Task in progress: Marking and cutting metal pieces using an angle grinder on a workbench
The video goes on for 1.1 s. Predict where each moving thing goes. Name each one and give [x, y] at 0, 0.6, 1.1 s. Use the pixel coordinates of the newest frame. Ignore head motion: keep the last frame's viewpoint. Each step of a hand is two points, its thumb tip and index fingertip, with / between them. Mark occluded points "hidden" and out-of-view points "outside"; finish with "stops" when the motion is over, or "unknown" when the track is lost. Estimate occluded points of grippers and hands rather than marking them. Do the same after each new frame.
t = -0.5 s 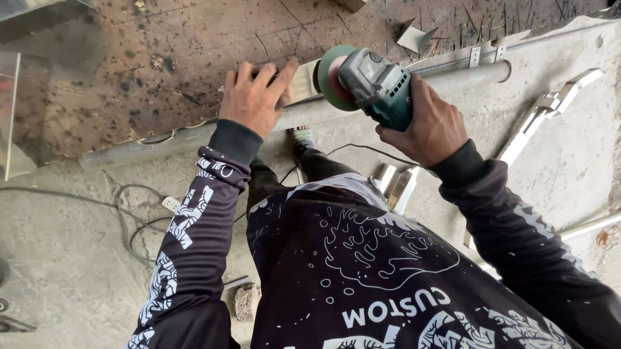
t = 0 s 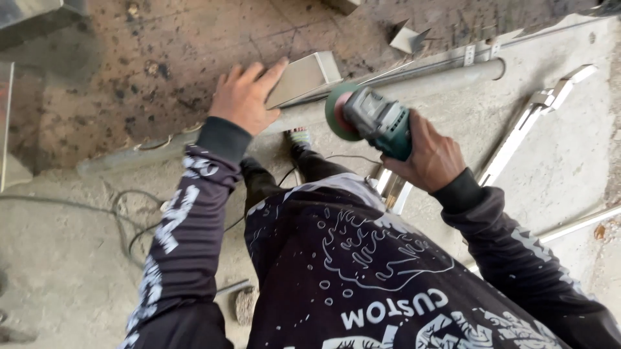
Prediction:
teal angle grinder: [376, 120] [376, 90] [425, 140]
left hand: [279, 111]/[282, 59] [266, 104]/[284, 66] [268, 103]/[288, 60]
right hand: [383, 159]/[407, 110] [387, 131]/[403, 80] [409, 167]/[425, 136]

